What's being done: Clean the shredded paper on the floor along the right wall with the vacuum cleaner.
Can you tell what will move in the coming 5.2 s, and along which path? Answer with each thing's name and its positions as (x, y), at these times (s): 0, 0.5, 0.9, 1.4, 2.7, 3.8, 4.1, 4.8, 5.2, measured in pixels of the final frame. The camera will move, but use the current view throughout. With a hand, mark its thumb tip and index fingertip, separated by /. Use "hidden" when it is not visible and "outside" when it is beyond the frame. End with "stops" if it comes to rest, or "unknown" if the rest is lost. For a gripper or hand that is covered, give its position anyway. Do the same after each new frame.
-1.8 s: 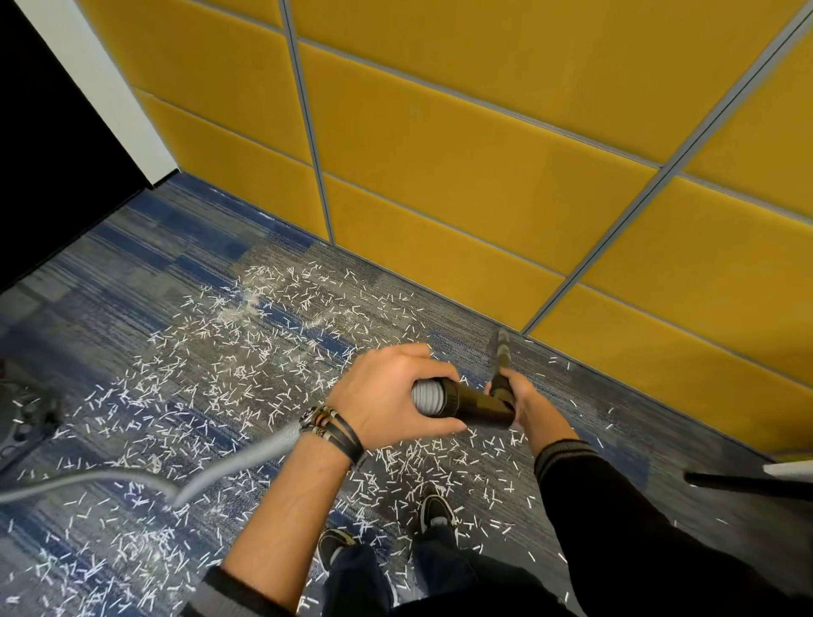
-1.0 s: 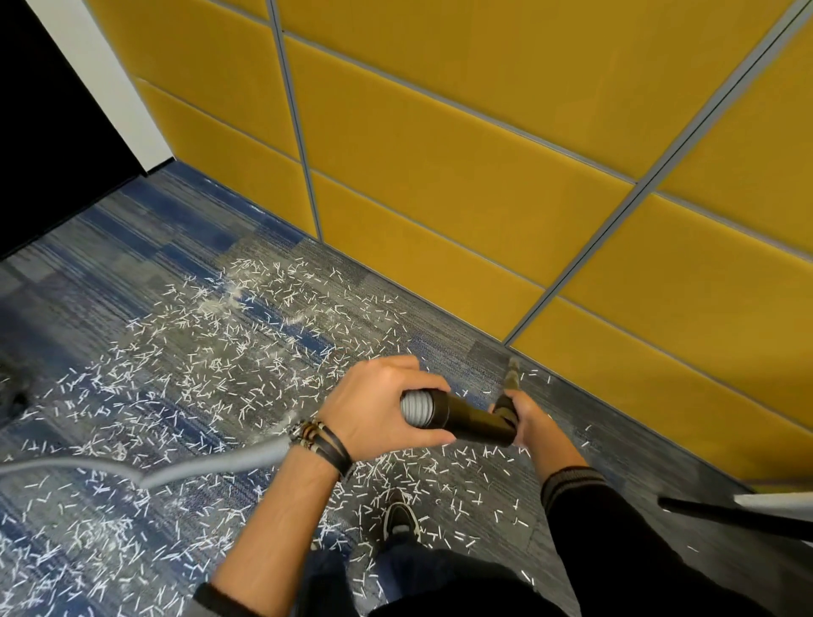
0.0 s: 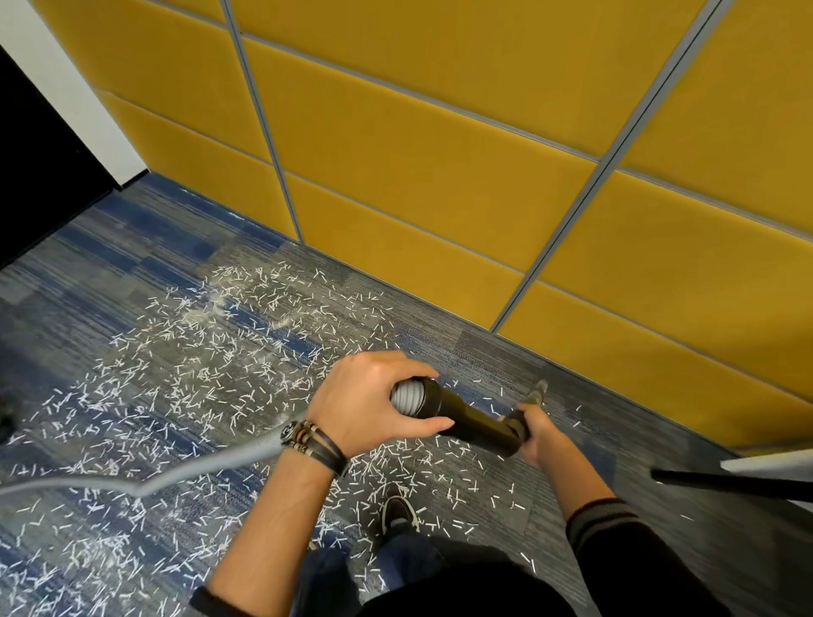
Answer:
black vacuum wand with grey hose: (480, 429) (506, 442) (483, 458) (445, 460) (413, 572) (341, 596) outside outside outside
left hand: (455, 419)/(439, 374) (480, 451)/(469, 397) (453, 441)/(447, 387) (411, 454)/(407, 388) (345, 590)/(354, 527) outside/(268, 549) outside/(161, 610) outside outside
right hand: (513, 408)/(508, 416) (551, 424)/(541, 434) (530, 453)/(517, 459) (494, 442)/(482, 453) (489, 548)/(476, 556) (426, 567)/(414, 574) (385, 576)/(370, 587) (417, 574)/(403, 587) outside

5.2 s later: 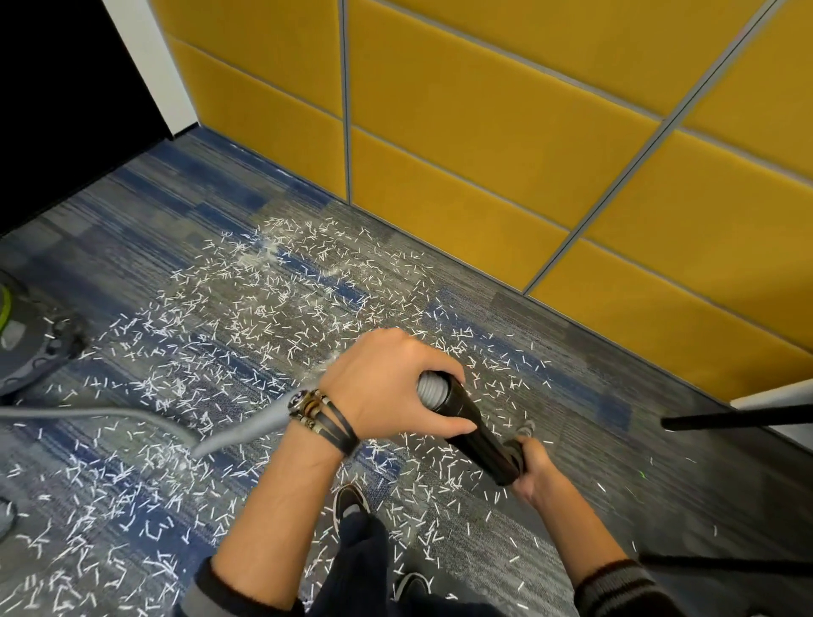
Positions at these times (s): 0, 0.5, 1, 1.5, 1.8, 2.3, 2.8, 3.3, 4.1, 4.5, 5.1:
black vacuum wand with grey hose: (483, 448) (516, 522) (483, 552) (522, 581) (534, 578) (574, 564) (474, 588) outside outside outside outside
left hand: (480, 416)/(466, 379) (526, 534)/(501, 476) outside/(467, 540) outside/(514, 543) (546, 604)/(525, 540) (594, 592)/(575, 536) outside/(466, 577) outside outside outside outside
right hand: (515, 443)/(502, 447) (541, 494)/(533, 502) (508, 499)/(502, 511) (555, 555)/(539, 559) (576, 557)/(560, 558) (615, 547)/(599, 550) (510, 532)/(498, 544) (492, 596)/(482, 607) outside outside outside

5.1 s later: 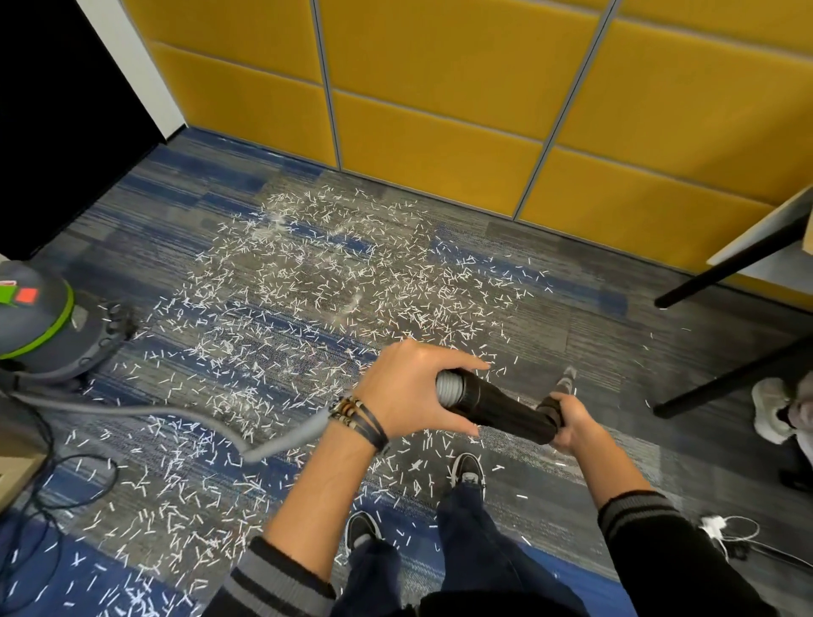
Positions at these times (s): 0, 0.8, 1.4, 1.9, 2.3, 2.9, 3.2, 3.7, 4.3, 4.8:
black vacuum wand with grey hose: (511, 415) (441, 422) (384, 416) (396, 417) (419, 398) (370, 276) (349, 310) (301, 340) (305, 344) (292, 339)
left hand: (484, 432)/(488, 364) (389, 404)/(383, 354) (320, 403)/(322, 351) (306, 392)/(318, 346) (374, 349)/(379, 319) (319, 223)/(323, 205) (301, 258)/(304, 245) (234, 281)/(244, 260) (217, 308)/(241, 265) (220, 293)/(232, 269)
right hand: (551, 401)/(551, 408) (491, 425)/(488, 425) (444, 416)/(437, 420) (464, 428)/(467, 429) (476, 438)/(471, 435) (423, 292)/(419, 296) (413, 327)/(406, 329) (375, 355)/(359, 363) (378, 362)/(365, 368) (362, 350)/(350, 358)

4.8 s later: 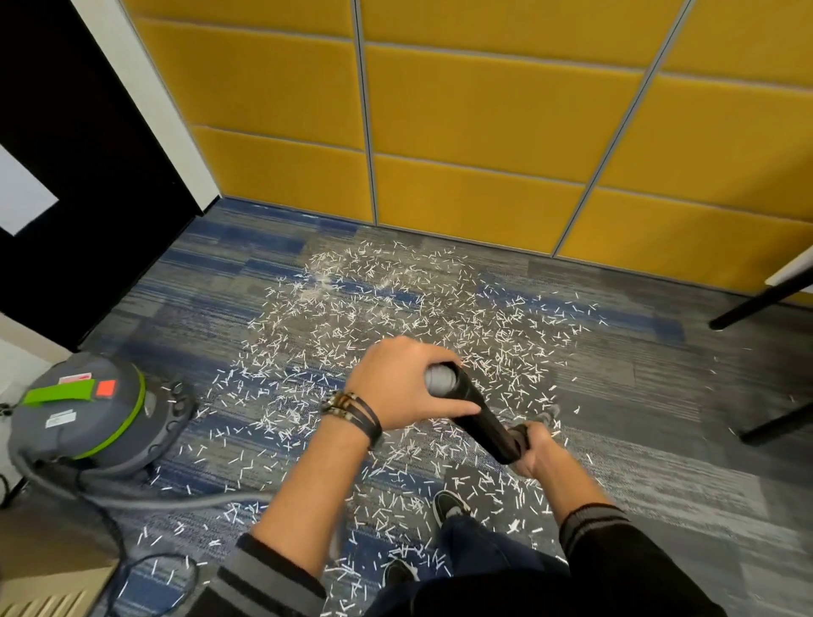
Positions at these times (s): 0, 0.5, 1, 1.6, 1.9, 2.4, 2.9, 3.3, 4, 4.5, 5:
black vacuum wand with grey hose: (488, 429) (520, 406) (556, 357) (569, 329) (581, 305) (582, 301) (558, 265) (557, 237) (564, 226) (581, 208) (560, 200)
left hand: (484, 403)/(462, 370) (506, 389)/(491, 363) (556, 306)/(534, 292) (577, 294)/(558, 280) (590, 255)/(567, 245) (595, 247)/(577, 236) (556, 220)/(546, 210) (544, 178)/(536, 172) (566, 159)/(560, 154) (579, 164)/(570, 158) (558, 145)/(551, 138)
right hand: (525, 425)/(511, 434) (546, 394)/(542, 404) (572, 371)/(571, 374) (579, 334)/(578, 340) (586, 320)/(586, 325) (589, 315)/(587, 321) (578, 284)/(574, 287) (571, 270)/(568, 271) (582, 259)/(577, 266) (599, 229)/(595, 232) (574, 229)/(573, 233)

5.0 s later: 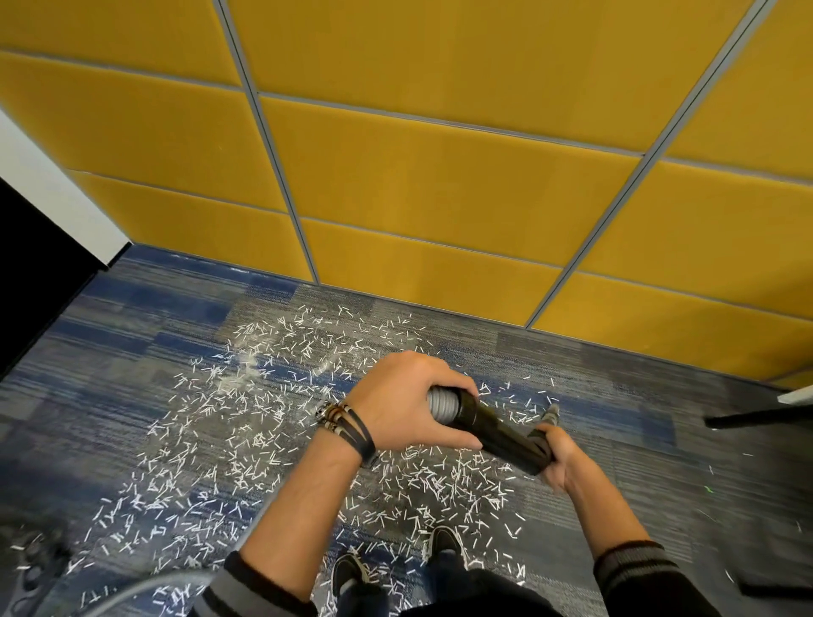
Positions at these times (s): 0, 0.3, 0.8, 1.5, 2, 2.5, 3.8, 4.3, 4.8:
black vacuum wand with grey hose: (506, 440) (531, 436) (526, 435) (505, 441) (498, 475) (509, 514) (437, 545) (468, 558) (468, 579)
left hand: (485, 439)/(479, 396) (512, 445)/(501, 403) (516, 447)/(503, 399) (494, 464)/(480, 415) (509, 514)/(493, 457) (520, 596)/(499, 532) outside/(413, 557) outside/(438, 594) outside
right hand: (535, 431)/(533, 439) (560, 419)/(557, 427) (539, 415)/(538, 425) (520, 417)/(524, 425) (506, 436)/(506, 447) (517, 461)/(518, 471) (443, 485)/(448, 491) (458, 487)/(464, 496) (468, 497)/(470, 511)

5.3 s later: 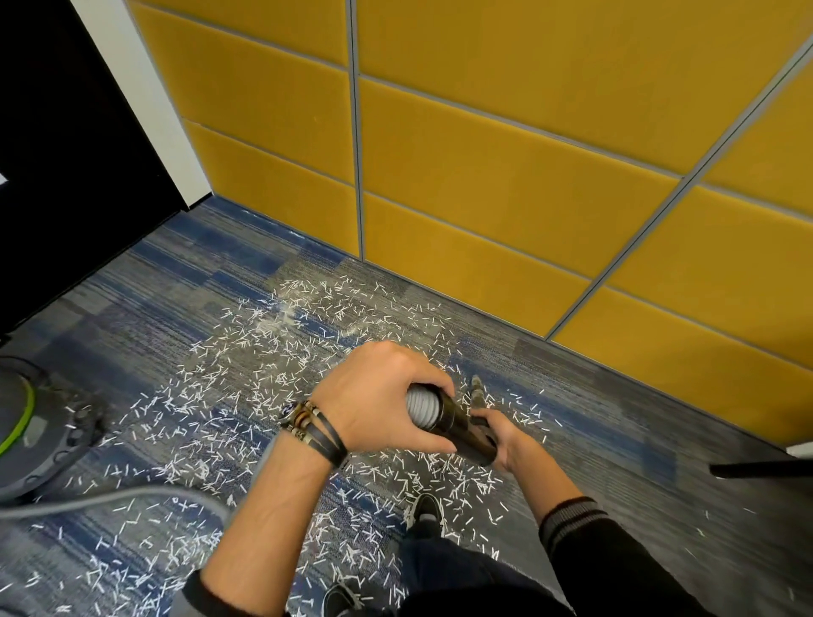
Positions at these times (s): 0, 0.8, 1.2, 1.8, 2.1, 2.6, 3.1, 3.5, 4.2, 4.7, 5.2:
black vacuum wand with grey hose: (466, 431) (478, 434) (493, 441) (500, 430) (511, 420) (495, 427) (519, 444) (512, 444) (515, 465) (483, 442) (452, 424)
left hand: (464, 443)/(458, 397) (473, 440)/(467, 392) (495, 442)/(489, 394) (490, 421)/(483, 385) (501, 412)/(495, 378) (488, 408)/(483, 375) (501, 434)/(497, 395) (488, 430)/(482, 388) (496, 467)/(492, 425) (473, 443)/(468, 404) (428, 430)/(423, 382)
right hand: (466, 416)/(465, 426) (476, 415)/(472, 426) (490, 423)/(486, 434) (506, 419)/(507, 427) (525, 403)/(525, 413) (515, 421)/(512, 430) (531, 437)/(527, 446) (531, 436)/(526, 444) (547, 446)/(543, 455) (501, 423)/(497, 433) (466, 411)/(466, 422)

